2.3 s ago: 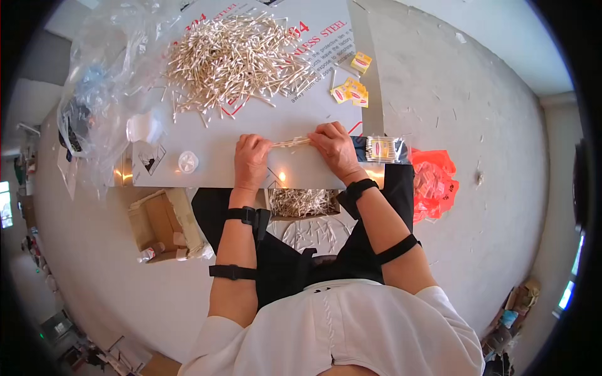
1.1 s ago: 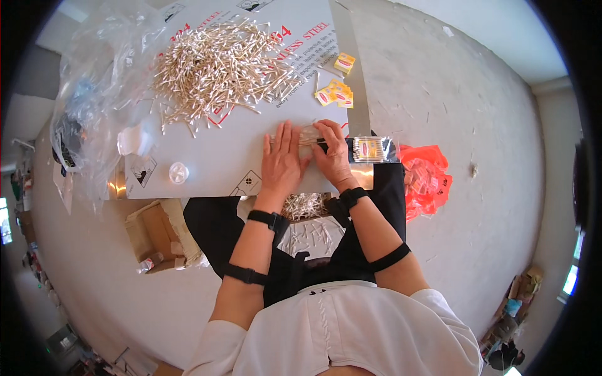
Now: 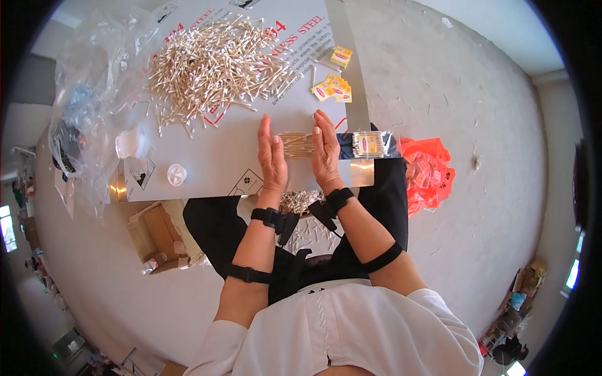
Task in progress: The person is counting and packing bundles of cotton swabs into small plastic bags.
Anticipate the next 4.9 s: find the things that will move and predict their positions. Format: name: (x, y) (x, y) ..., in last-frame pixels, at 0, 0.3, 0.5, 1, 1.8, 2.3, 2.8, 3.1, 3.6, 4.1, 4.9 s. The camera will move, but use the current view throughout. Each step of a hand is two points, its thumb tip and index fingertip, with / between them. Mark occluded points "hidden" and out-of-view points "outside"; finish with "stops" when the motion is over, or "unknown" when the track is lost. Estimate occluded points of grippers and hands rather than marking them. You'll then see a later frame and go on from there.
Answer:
left hand: (276, 135)/(264, 116) (292, 142)/(280, 120) (289, 146)/(291, 130) (289, 126)/(292, 124) (307, 165)/(301, 133) (273, 137)/(264, 119) (277, 178)/(284, 172) (280, 184)/(283, 182) (280, 137)/(264, 118) (293, 147)/(292, 142) (305, 132)/(296, 114)
right hand: (315, 128)/(316, 115) (325, 127)/(320, 117) (326, 127)/(320, 120) (323, 127)/(318, 122) (325, 135)/(321, 123) (320, 131)/(317, 119) (315, 165)/(316, 154) (310, 169)/(313, 162) (325, 143)/(327, 131) (321, 143)/(322, 128) (328, 131)/(327, 116)

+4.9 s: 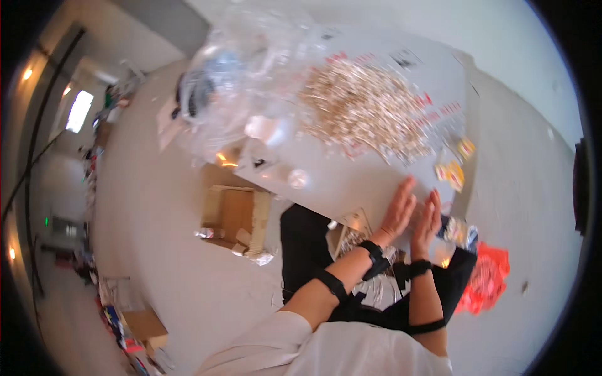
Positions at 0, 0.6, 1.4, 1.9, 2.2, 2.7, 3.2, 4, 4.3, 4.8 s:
left hand: (413, 198)/(412, 179) (399, 209)/(396, 201) (387, 238)/(391, 229) (384, 227)/(395, 219) (395, 215)/(402, 192) (405, 228)/(406, 197) (406, 228)/(406, 196) (380, 201)/(385, 188) (385, 206)/(390, 196) (393, 211)/(396, 188)
right hand: (430, 205)/(433, 191) (435, 206)/(430, 204) (414, 245)/(416, 241) (409, 234)/(411, 228) (421, 220)/(423, 218) (422, 204)/(423, 203) (437, 216)/(439, 215) (408, 246)/(411, 246) (414, 233)/(418, 235) (412, 226)/(418, 230)

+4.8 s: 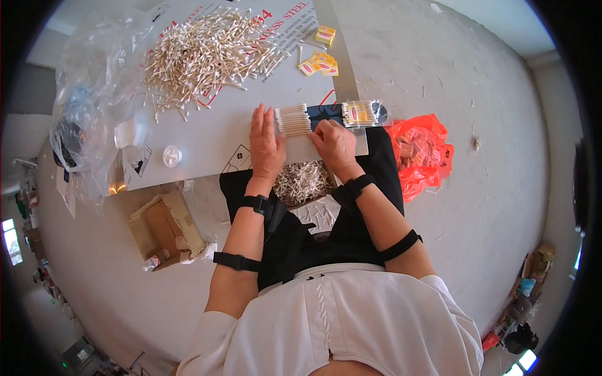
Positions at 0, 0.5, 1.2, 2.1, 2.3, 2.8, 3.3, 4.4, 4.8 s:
left hand: (283, 132)/(271, 108) (307, 141)/(292, 109) (272, 109)/(265, 94) (298, 143)/(284, 108) (307, 148)/(291, 110) unknown
right hand: (311, 136)/(320, 137) (310, 132)/(320, 136) (310, 107)/(310, 94) (327, 133)/(326, 126) (319, 136)/(317, 131) (314, 135)/(314, 133) (314, 134)/(314, 130) (311, 124)/(310, 119) (311, 117)/(310, 113)

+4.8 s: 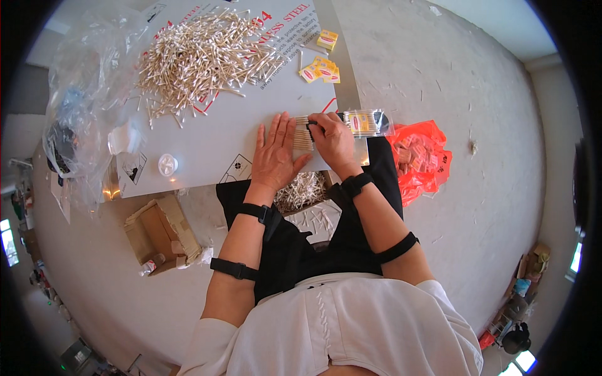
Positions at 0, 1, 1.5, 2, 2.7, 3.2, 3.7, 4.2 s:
bundle of aligned cotton swabs: (299, 133) (298, 136) (300, 133) (299, 135) (301, 131) (314, 130) (335, 126) (340, 125)
single cotton swab: (300, 118) (290, 105) stops
right hand: (311, 125)/(310, 121) (312, 149)/(306, 120) (311, 141)/(308, 120) (316, 147)/(313, 140) (309, 141)/(304, 123) (341, 137)/(355, 104) (345, 148)/(358, 111) (349, 146)/(359, 113)

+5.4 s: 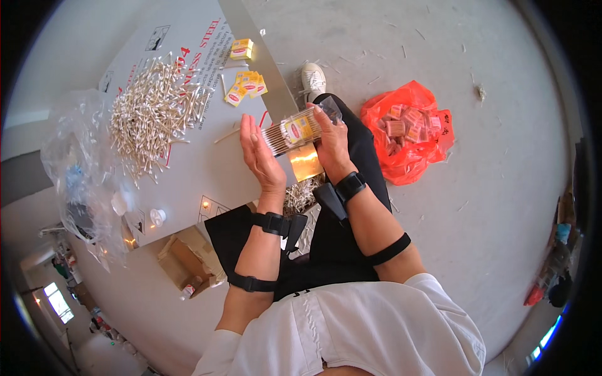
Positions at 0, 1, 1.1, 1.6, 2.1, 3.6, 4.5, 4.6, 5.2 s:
small bunch of loose cotton swabs: hidden hidden hidden (199, 110) (208, 104) (239, 151) (245, 147) (245, 147) (242, 142)
single cotton swab: (227, 135) (227, 135) (227, 135) (227, 135) (231, 150) (252, 163) stops
left hand: (250, 136)/(243, 116) (290, 127)/(272, 106) (288, 127)/(269, 107) (196, 139)/(188, 131) (215, 115)/(204, 112) (230, 162)/(228, 159) (238, 160)/(235, 156) (238, 160)/(235, 156) (233, 153)/(230, 148)
right hand: (315, 108)/(308, 105) (324, 108)/(314, 108) (340, 107)/(331, 104) (257, 153)/(253, 138) (246, 148)/(243, 145) (251, 131)/(247, 129) (262, 143)/(260, 136) stops

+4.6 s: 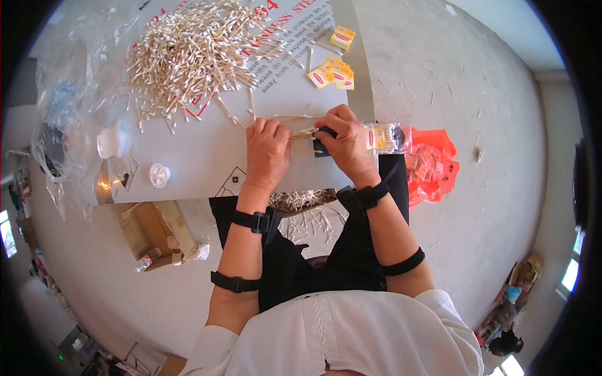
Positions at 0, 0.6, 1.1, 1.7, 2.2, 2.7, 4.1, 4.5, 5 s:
small bunch of loose cotton swabs: (302, 132) (301, 125) (299, 121) (295, 117) (294, 116) (291, 117) (285, 114) stops
left hand: (287, 141)/(289, 136) (285, 132)/(286, 126) (282, 123)/(283, 120) (284, 133)/(283, 130) (281, 132)/(283, 129) (283, 145)/(285, 139) (277, 156)/(276, 149) (241, 151)/(238, 141) (246, 121)/(239, 122)
right hand: (319, 134)/(322, 127) (320, 133)/(321, 127) (319, 130)/(319, 129) (316, 124)/(319, 121) (313, 129)/(316, 127) (311, 135)/(313, 128) (316, 131)/(315, 127) (318, 198)/(318, 194) (306, 160)/(312, 157)

